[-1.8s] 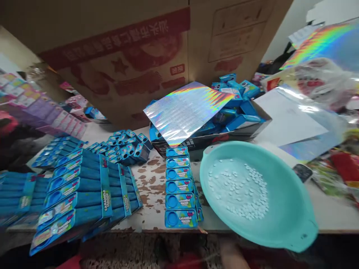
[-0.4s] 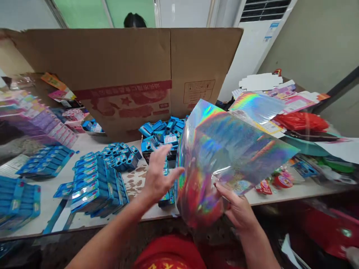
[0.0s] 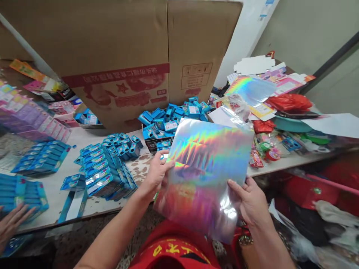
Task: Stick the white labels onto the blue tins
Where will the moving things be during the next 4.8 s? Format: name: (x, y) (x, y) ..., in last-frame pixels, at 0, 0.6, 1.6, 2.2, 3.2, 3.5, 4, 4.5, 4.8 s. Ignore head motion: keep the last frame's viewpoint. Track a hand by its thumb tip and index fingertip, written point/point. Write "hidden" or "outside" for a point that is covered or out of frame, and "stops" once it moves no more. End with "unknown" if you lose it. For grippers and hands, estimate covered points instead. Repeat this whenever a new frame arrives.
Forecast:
holographic label sheet: (205, 176) (192, 190) (175, 194) (163, 159) (164, 162) (179, 134) (164, 150) (170, 163) (168, 164)
left hand: (177, 161)/(172, 152) (164, 177)/(164, 176) (153, 165)/(152, 172) (137, 137)/(138, 136) (173, 140)/(174, 143) (171, 118)/(168, 115) (159, 132)/(162, 134) (169, 142)/(170, 144) (170, 142)/(172, 145)
right hand: (228, 179)/(235, 171) (233, 196)/(232, 192) (202, 162)/(200, 166) (182, 143)/(183, 147) (176, 143)/(178, 143) (180, 131)/(180, 128) (173, 140)/(182, 127) (175, 143)/(176, 141) (178, 148)/(176, 144)

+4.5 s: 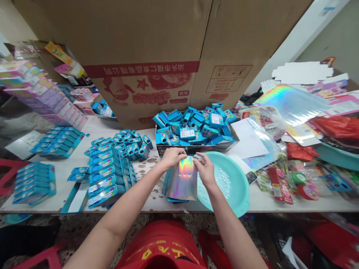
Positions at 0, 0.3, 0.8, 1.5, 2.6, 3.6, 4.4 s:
holographic label sheet: (181, 178) (179, 177) (175, 175) (165, 175) (165, 175) (177, 178) (173, 176)
shiny label strip: hidden hidden (197, 175) (145, 183) (102, 176) stops
left hand: (185, 154)/(185, 156) (186, 154)/(187, 157) (187, 154)/(186, 157) (142, 185)/(146, 190) (79, 193)/(84, 178) (189, 162)/(186, 151) (190, 160)/(189, 149)
right hand: (193, 159)/(193, 154) (194, 164)/(192, 157) (203, 175)/(204, 177) (150, 177)/(155, 178) (123, 164)/(125, 157) (191, 161)/(190, 156) (203, 164)/(206, 167)

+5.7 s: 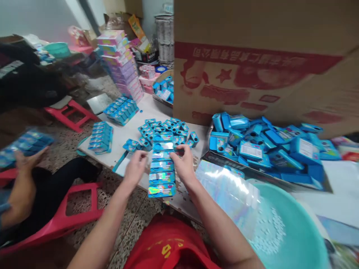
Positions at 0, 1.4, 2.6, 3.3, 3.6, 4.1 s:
holographic label sheet: (229, 194) (229, 194) (229, 194) (220, 196) (216, 195) (229, 198)
shiny label strip: hidden (259, 202) (163, 144) stops
shiny label strip: hidden hidden hidden hidden (247, 190) (238, 180)
left hand: (147, 156)/(146, 156) (254, 203)/(252, 205) (143, 148)/(142, 145) (228, 175)/(221, 166) (228, 174)/(221, 166) (231, 181)/(230, 186)
right hand: (173, 152)/(178, 148) (267, 200)/(268, 201) (191, 146)/(193, 145) (235, 182)/(239, 173) (245, 190)/(245, 189) (244, 177)/(245, 177)

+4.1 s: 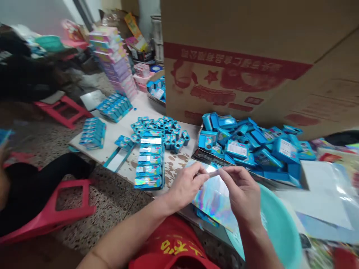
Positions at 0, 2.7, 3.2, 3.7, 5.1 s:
holographic label sheet: (216, 198) (216, 198) (198, 190) (203, 190) (202, 188)
shiny label strip: hidden hidden hidden (225, 185) (148, 186)
right hand: (218, 170)/(220, 171) (130, 162)/(127, 155) (215, 173)/(218, 166) (228, 183)/(226, 184) (162, 184)/(163, 182)

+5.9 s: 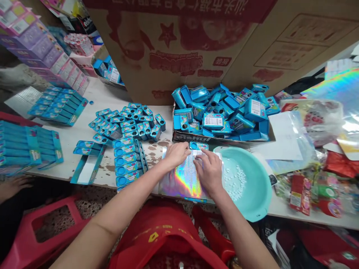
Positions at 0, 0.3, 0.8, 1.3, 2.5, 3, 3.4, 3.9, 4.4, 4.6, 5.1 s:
shiny label strip: hidden (204, 166) (127, 184) (130, 181) (127, 178) stops
shiny label strip: hidden hidden hidden hidden (194, 162) (121, 170) (131, 170) (129, 169) stops
shiny label strip: hidden hidden hidden hidden hidden hidden hidden hidden hidden (197, 165) (135, 166)
left hand: (190, 151)/(189, 152) (195, 145)/(197, 142) (116, 185)/(120, 183) (117, 186)/(119, 184) (187, 155)/(190, 147) (110, 173)/(114, 169) (123, 173)/(125, 171) (182, 152)/(182, 149) (182, 151)/(184, 153) (182, 148)/(185, 149) (129, 167)/(133, 165)
right hand: (197, 160)/(196, 158) (214, 164)/(213, 166) (131, 179)/(135, 181) (131, 178)/(138, 175) (198, 163)/(201, 165) (124, 166)/(128, 169) (132, 166)/(139, 160) (190, 152)/(190, 146) (192, 162)/(191, 162) (202, 165)/(202, 167) (141, 160)/(145, 162)

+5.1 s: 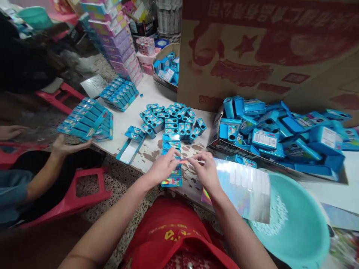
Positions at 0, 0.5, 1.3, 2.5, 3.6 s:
shiny label strip: (183, 161) (171, 153) (170, 150) stops
left hand: (179, 160)/(181, 159) (162, 156)/(162, 154) (220, 157)/(218, 159) (161, 144)/(162, 143) (218, 157)/(219, 159)
right hand: (191, 157)/(192, 160) (178, 152)/(180, 147) (229, 166)/(227, 160) (174, 143)/(175, 145) (225, 165)/(224, 161)

